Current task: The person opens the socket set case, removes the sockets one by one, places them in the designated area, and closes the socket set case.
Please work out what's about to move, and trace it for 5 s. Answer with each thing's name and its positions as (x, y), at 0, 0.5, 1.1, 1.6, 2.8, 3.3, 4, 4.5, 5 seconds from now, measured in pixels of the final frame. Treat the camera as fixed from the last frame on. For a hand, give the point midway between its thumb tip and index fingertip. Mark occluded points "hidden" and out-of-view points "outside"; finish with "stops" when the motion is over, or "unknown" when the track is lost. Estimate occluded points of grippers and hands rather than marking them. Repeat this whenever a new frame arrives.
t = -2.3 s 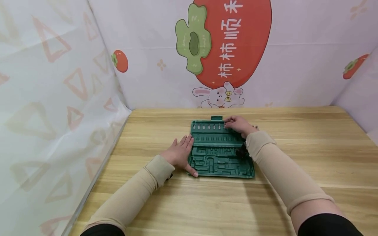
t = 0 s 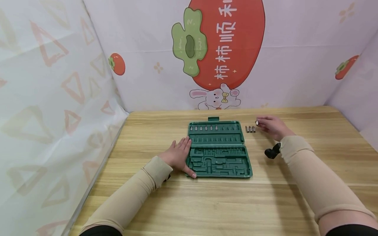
small silver socket: (257, 123) (260, 129) stops
right hand: (257, 119) (261, 125) (259, 126) (259, 126) (257, 127) (259, 127) (236, 118) (216, 126) (217, 125)

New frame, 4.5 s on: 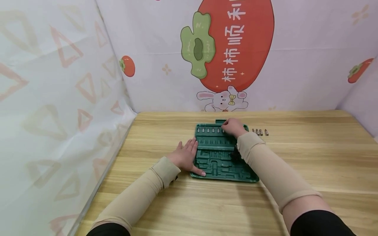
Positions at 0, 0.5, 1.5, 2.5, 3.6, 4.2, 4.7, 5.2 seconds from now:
small silver socket: (223, 130) (223, 130) (235, 125) (263, 126) (271, 132) stops
right hand: (223, 128) (223, 127) (236, 121) (263, 122) (271, 128) (270, 129) (271, 129) (261, 120)

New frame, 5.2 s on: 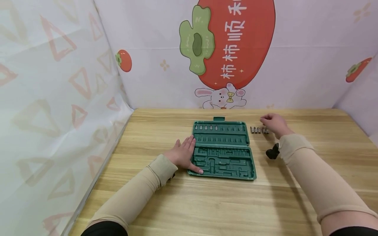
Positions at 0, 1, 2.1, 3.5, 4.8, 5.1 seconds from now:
small silver socket: (216, 128) (216, 127) (228, 122) (262, 123) (272, 130) (271, 130)
right hand: (259, 118) (215, 124) (230, 119) (262, 119) (273, 127) (272, 127)

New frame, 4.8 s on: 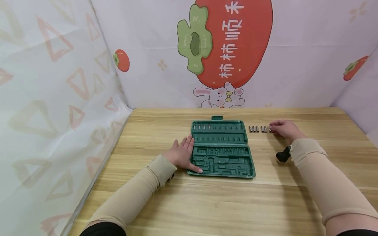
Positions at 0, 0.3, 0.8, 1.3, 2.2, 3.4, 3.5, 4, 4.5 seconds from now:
small silver socket: (209, 127) (209, 127) (209, 127) (209, 127) (209, 127) (209, 127) (210, 127) (213, 123) (234, 120)
right hand: (271, 126) (271, 126) (270, 127) (269, 127) (265, 120) (210, 125) (209, 125) (215, 121) (235, 117)

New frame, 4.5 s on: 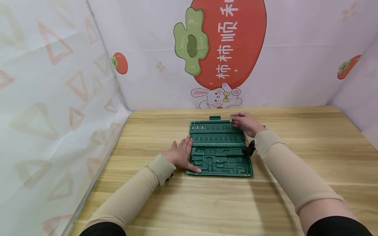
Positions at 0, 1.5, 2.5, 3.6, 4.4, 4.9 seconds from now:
small silver socket: (231, 120) (269, 125) (269, 128) hidden (270, 128) (270, 128)
right hand: (232, 117) (268, 123) (270, 126) (251, 113) (202, 125) (203, 123)

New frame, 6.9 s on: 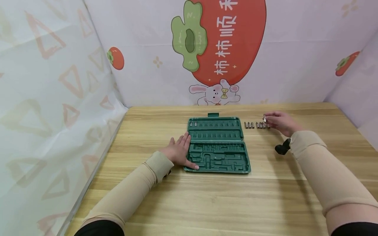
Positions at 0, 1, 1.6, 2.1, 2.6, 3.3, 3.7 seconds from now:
small silver socket: (265, 119) (275, 126) (272, 125) stops
right hand: (264, 116) (276, 124) (274, 124) (274, 123) (273, 114) (205, 117) (195, 121)

